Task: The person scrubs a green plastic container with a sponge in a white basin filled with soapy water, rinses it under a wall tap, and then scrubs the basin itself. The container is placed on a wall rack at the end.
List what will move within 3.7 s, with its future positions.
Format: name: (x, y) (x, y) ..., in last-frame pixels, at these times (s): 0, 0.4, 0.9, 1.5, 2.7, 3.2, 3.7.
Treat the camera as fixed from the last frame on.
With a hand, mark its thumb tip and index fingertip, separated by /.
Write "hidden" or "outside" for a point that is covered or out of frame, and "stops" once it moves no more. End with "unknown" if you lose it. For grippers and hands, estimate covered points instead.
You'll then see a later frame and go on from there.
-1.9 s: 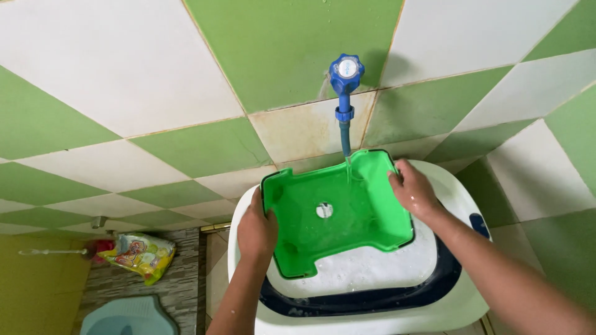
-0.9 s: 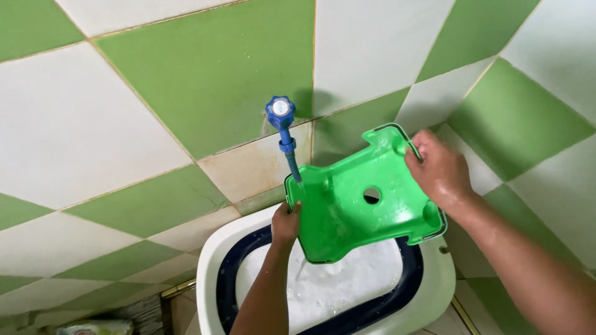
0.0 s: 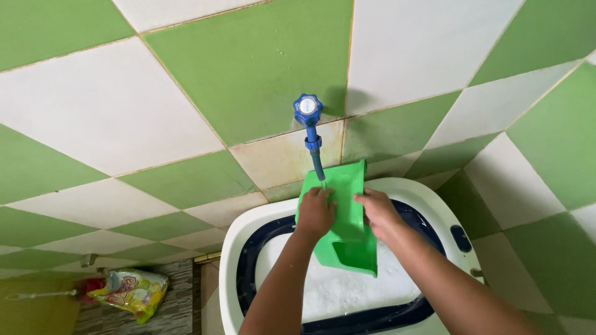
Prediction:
green plastic stool: (343, 219) (339, 215) (373, 212) (373, 213) (349, 219) (523, 141) hidden
left hand: (332, 199)/(329, 190) (285, 215)/(282, 223) (292, 209)/(307, 224) (314, 195)/(317, 195) (304, 244)/(304, 236) (420, 195)/(429, 181) outside
right hand: (353, 196)/(352, 191) (385, 195)/(379, 200) (420, 219)/(406, 225) (414, 255)/(400, 260) (391, 190)/(385, 193) outside unknown

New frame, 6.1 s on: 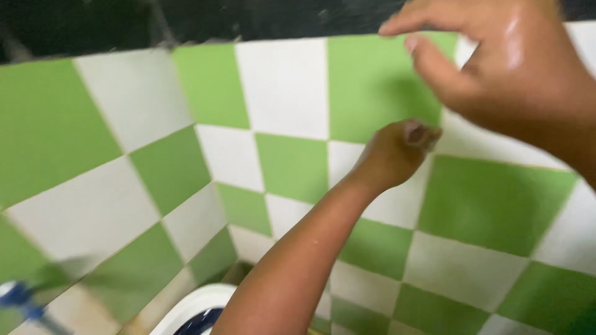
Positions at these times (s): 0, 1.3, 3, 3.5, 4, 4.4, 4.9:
left hand: (432, 134)/(427, 140) outside outside outside outside outside outside

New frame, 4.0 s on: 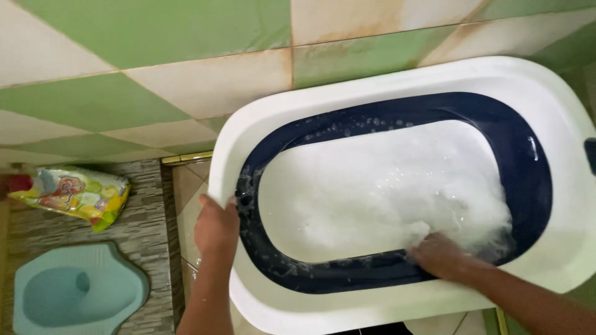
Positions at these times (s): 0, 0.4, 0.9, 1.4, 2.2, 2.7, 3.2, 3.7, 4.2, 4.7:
yellow sponge: hidden (352, 268) (300, 280) (244, 240) (372, 103) (486, 79) (579, 144) outside (561, 249) (449, 264)
left hand: (230, 197)/(211, 202) (233, 196)/(203, 196) (234, 200)/(205, 198) (225, 203)/(218, 213) (229, 205)/(207, 217) (277, 181)/(277, 154) (425, 185)/(432, 157) (429, 202)/(423, 163) (434, 207)/(420, 170) (434, 203)/(421, 170)
right hand: (408, 254)/(413, 257) (342, 280)/(328, 266) (301, 273)/(307, 275) (252, 239)/(248, 223) (375, 108)/(393, 99) (448, 103)/(442, 93) (551, 169)/(544, 167) (576, 226)/(573, 224) (514, 271)/(521, 277) (402, 261)/(403, 265)

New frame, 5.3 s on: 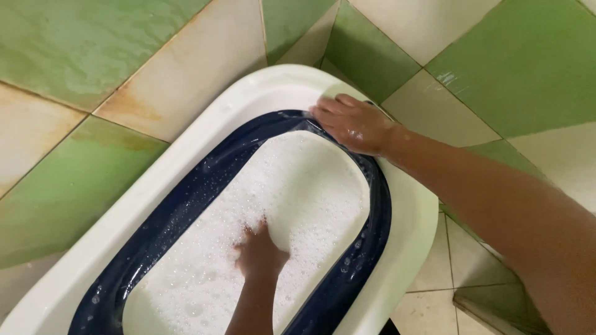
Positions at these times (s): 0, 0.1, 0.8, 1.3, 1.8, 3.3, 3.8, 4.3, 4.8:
yellow sponge: (344, 256) (347, 240) (372, 125) (304, 88) (204, 136) (82, 229) (259, 180) hidden hidden
left hand: (284, 254)/(261, 223) (284, 255)/(259, 222) (278, 252)/(256, 220) (275, 249)/(250, 212) (267, 250)/(253, 210) (258, 252)/(243, 224) (221, 309)/(180, 280) outside outside
right hand: (335, 126)/(321, 119) (363, 147)/(348, 140) (377, 136)/(376, 129) (303, 97)/(293, 80) (225, 129)/(195, 111) (97, 223)/(83, 218) (263, 200)/(257, 175) (200, 256)/(205, 235) outside

